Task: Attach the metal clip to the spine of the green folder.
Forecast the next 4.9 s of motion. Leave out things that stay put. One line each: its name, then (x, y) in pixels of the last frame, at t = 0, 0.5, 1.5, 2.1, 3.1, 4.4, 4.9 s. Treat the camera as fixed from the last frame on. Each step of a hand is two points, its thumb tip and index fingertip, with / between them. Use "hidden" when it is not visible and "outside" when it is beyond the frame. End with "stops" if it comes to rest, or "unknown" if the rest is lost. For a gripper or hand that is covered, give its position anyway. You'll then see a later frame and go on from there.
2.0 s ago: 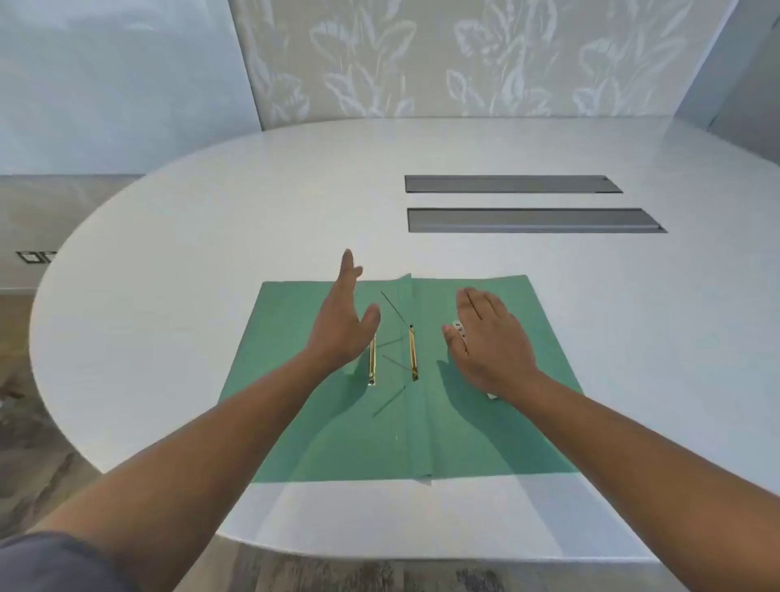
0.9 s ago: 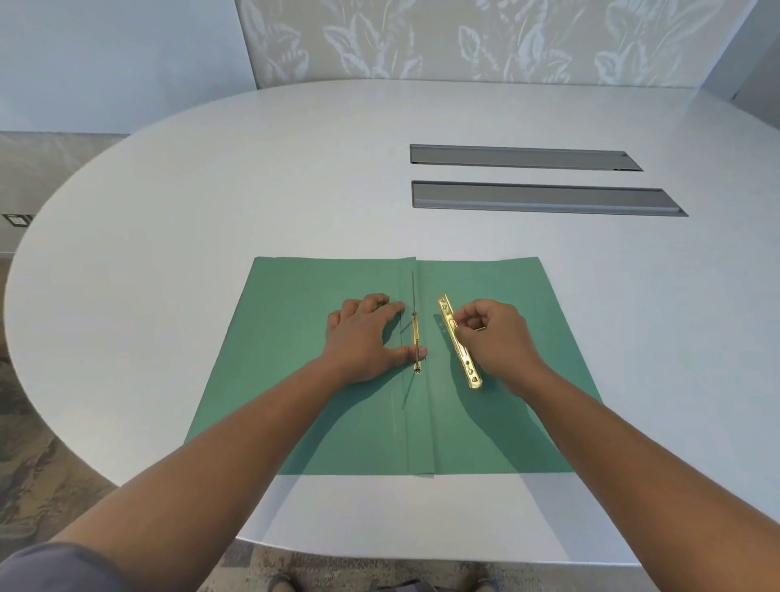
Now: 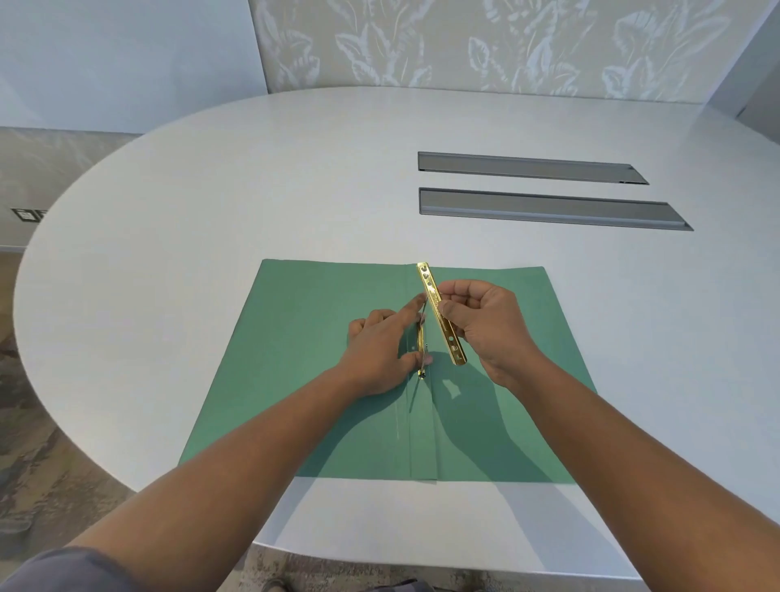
gold metal clip bar: (441, 312) (438, 328) (431, 351) (430, 342) (438, 316) (418, 339) (424, 347)
left hand: (432, 354)/(419, 290) (435, 355)/(414, 288) (415, 350)/(422, 326) (427, 373)/(420, 359) (440, 339)/(445, 349) (406, 355)/(416, 339) (422, 351)/(411, 335)
right hand: (443, 306)/(438, 292) (439, 320)/(436, 308) (430, 345)/(432, 340) (443, 357)/(445, 347) (462, 314)/(454, 315) (435, 372)/(433, 349) (429, 374)/(430, 352)

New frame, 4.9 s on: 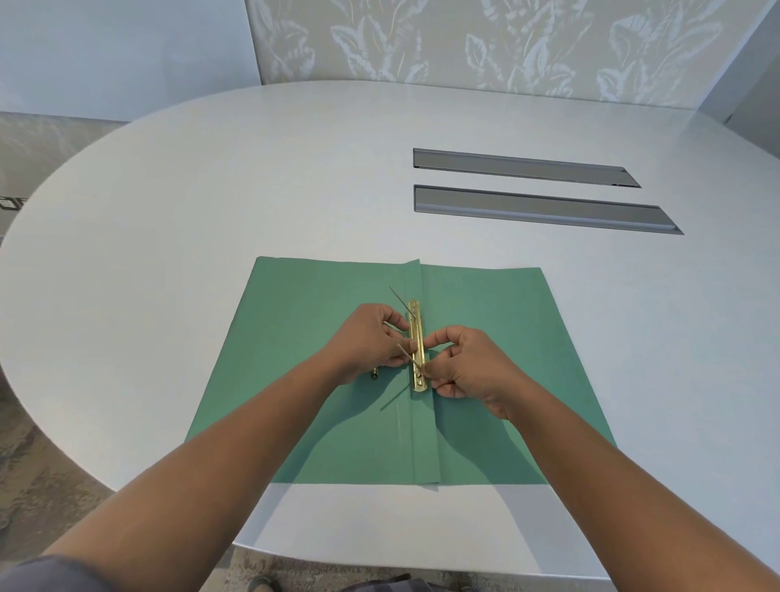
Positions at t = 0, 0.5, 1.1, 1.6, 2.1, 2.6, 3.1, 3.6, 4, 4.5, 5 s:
left hand: (415, 350)/(403, 334) (421, 352)/(413, 324) (425, 355)/(424, 333) stops
right hand: (422, 373)/(423, 351) (423, 365)/(426, 332) (424, 362)/(415, 342) (421, 321)/(419, 316) (423, 312)/(423, 316) (419, 313)/(420, 310) (418, 312)/(421, 311) (416, 310)/(419, 309) (417, 307)/(418, 305) (421, 306)/(425, 300) (418, 304)/(422, 297)

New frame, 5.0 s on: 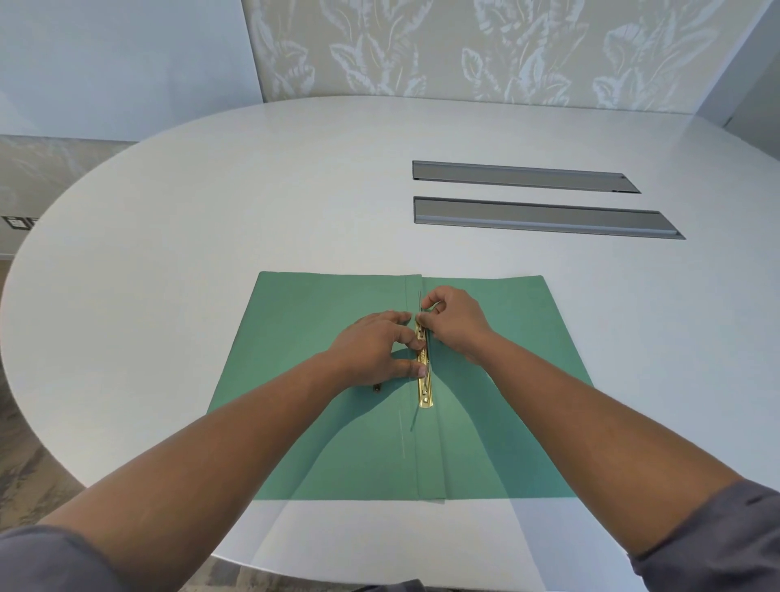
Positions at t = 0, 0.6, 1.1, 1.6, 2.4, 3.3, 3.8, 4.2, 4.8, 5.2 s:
right hand: (420, 315)/(423, 308) (411, 360)/(431, 378) (447, 404)/(444, 403) (447, 399)/(432, 411) (435, 414)/(422, 401) (446, 429)/(431, 422) (447, 418)/(437, 406) (434, 419)/(428, 414) (428, 404)/(427, 389) (428, 400)/(429, 390)

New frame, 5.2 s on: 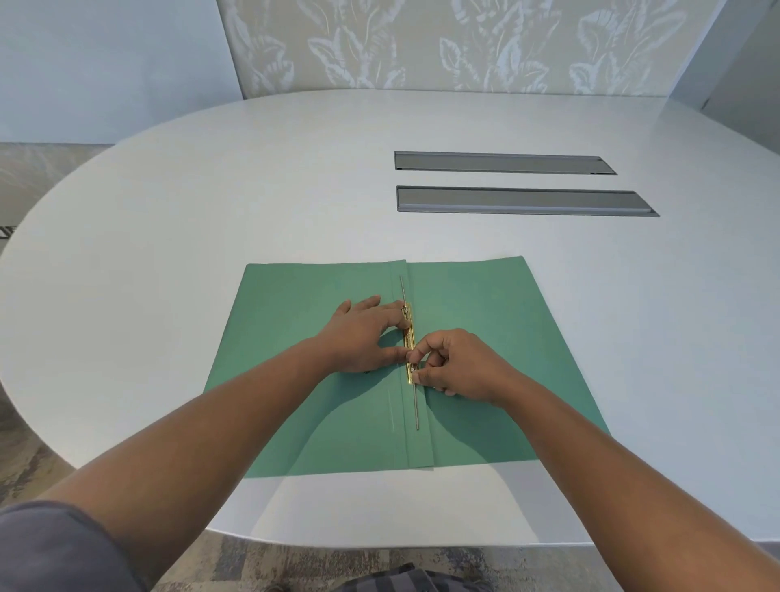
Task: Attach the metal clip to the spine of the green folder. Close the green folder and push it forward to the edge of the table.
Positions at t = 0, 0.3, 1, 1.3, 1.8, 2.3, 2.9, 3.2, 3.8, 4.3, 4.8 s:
green paper folder: (397, 365) (397, 365) (397, 365) (393, 315) (389, 307) (402, 304) (492, 307) (483, 322) (478, 322) (463, 281) (403, 196)
gold metal clip bar: (408, 343) (410, 343) (400, 315) (400, 315) (400, 315) (400, 315) hidden hidden hidden hidden hidden
left hand: (412, 353)/(407, 328) (412, 351)/(409, 326) (316, 299)/(278, 289) (300, 301)/(250, 279) (263, 270)/(241, 261) (334, 161)/(344, 182) (440, 273)/(419, 274) (435, 317)/(415, 297) (402, 298)/(394, 291) (399, 292)/(383, 248) (343, 231)/(329, 193)
right hand: (414, 377)/(415, 367) (415, 375)/(420, 351) (408, 351)/(413, 309) (406, 340)/(412, 301) (404, 340)/(409, 301) (395, 339)/(401, 307) (553, 217)/(509, 244) (518, 309)/(521, 297) (492, 337)/(514, 319) (488, 305)/(515, 266) (464, 286)/(460, 267)

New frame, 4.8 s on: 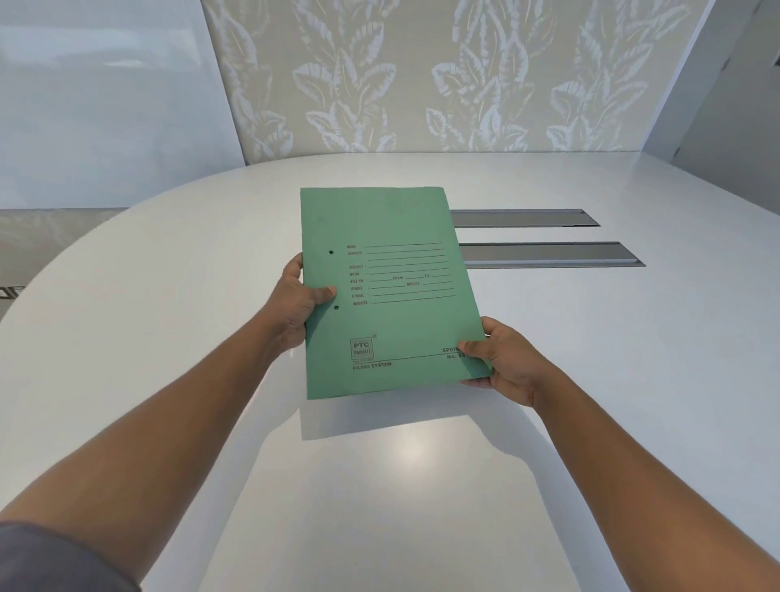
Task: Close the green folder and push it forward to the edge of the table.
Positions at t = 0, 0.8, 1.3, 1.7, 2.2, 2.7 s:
green paper folder: (388, 290) (346, 222) (336, 241) stops
left hand: (337, 297)/(323, 260) (294, 263)/(297, 242) (299, 264)/(286, 265) (299, 265)/(291, 279) (298, 264)/(290, 281) (312, 256)/(304, 257)
right hand: (459, 348)/(453, 329) (398, 272)/(399, 253) (373, 276)/(381, 264) (378, 275)/(387, 273) (379, 273)/(389, 273) (390, 262)/(396, 259)

